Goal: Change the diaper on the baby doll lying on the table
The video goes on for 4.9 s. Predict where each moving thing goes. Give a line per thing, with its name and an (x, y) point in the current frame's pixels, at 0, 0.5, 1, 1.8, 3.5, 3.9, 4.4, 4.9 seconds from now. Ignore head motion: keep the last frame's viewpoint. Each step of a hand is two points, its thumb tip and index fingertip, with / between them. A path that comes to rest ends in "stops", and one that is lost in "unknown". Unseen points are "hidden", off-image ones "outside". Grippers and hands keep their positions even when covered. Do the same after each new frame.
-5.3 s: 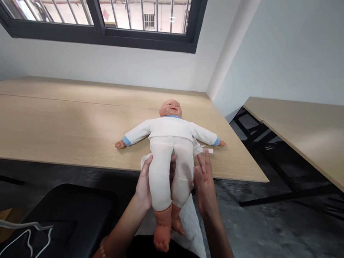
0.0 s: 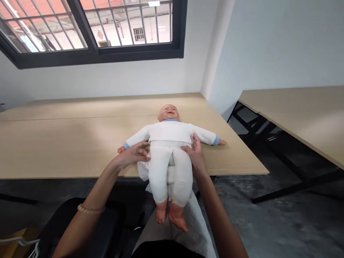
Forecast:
white printed diaper: (171, 173) (171, 173) (171, 173) (174, 174) (173, 181) (172, 151) (174, 152) (176, 157)
left hand: (152, 159)/(153, 146) (153, 171)/(158, 164) (142, 149)/(146, 151) (148, 148)/(152, 148) (157, 191)/(155, 180) (157, 191)/(153, 177) (162, 173)/(164, 160) (189, 147)/(193, 149)
right hand: (184, 147)/(194, 133) (184, 146)/(193, 133) (184, 146)/(194, 132) (184, 146)/(195, 132) (194, 192)/(188, 190) (174, 127)/(176, 131) (173, 132)/(176, 132) (198, 137)/(199, 134)

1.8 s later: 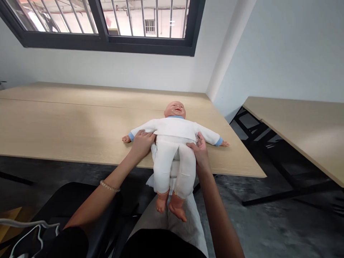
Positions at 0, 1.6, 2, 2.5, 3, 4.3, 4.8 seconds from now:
white printed diaper: (175, 168) (176, 174) (175, 147) (177, 147) (179, 152) stops
left hand: (152, 141)/(156, 142) (160, 181)/(157, 172) (159, 182)/(155, 169) (168, 164)/(172, 153) (193, 144)/(197, 146) (192, 136)/(195, 140) (191, 139)/(191, 136)
right hand: (188, 143)/(199, 130) (197, 185)/(192, 182) (181, 123)/(182, 127) (178, 128)/(181, 128) (202, 136)/(203, 133) (200, 136)/(195, 134) (187, 133)/(185, 136)

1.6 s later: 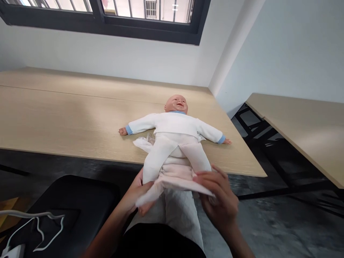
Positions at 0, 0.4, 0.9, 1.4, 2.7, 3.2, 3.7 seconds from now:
white printed diaper: (176, 174) (176, 144) (178, 145) (179, 150) stops
left hand: (160, 181)/(156, 170) (158, 181)/(154, 167) (168, 165)/(173, 153) (196, 143)/(199, 145) (194, 134)/(197, 138) (193, 137)/(193, 134) (194, 140)/(195, 122)
right hand: (199, 187)/(195, 185) (183, 120)/(183, 124) (179, 125)/(182, 125) (204, 134)/(205, 131) (203, 135)/(197, 131) (189, 130)/(187, 134) (183, 131)/(184, 130)

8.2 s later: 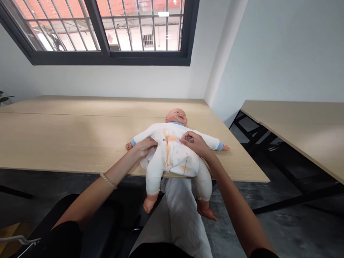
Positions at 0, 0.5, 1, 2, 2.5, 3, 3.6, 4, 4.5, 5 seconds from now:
right hand: (180, 140)/(183, 142) (180, 140)/(183, 142) (179, 141)/(182, 142) (176, 141)/(180, 142) (148, 143)/(146, 143) (139, 147)/(140, 147) (140, 138)/(147, 141) (142, 140)/(145, 142) (143, 144)/(139, 140) (145, 139)/(139, 145)

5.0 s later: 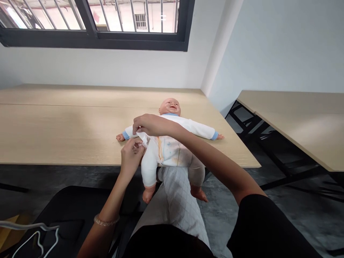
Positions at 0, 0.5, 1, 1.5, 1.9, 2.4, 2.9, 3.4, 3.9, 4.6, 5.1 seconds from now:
left hand: (142, 146)/(143, 145) (148, 140)/(144, 146) (149, 142)/(145, 146) (167, 143)/(168, 134) (166, 146)/(167, 140) (158, 142)/(166, 135) (166, 149)/(167, 135) (160, 141)/(163, 133) (160, 138)/(161, 138) (164, 133)/(164, 137) (166, 142)/(168, 142)
right hand: (141, 129)/(135, 136) (150, 123)/(147, 129) (165, 129)/(162, 134) (168, 134)/(165, 137) (172, 137)/(166, 141) (188, 144)/(182, 132) (176, 146)/(171, 135) (176, 150)/(172, 136) (183, 147)/(176, 135) (182, 148)/(176, 136) (181, 150)/(175, 137)

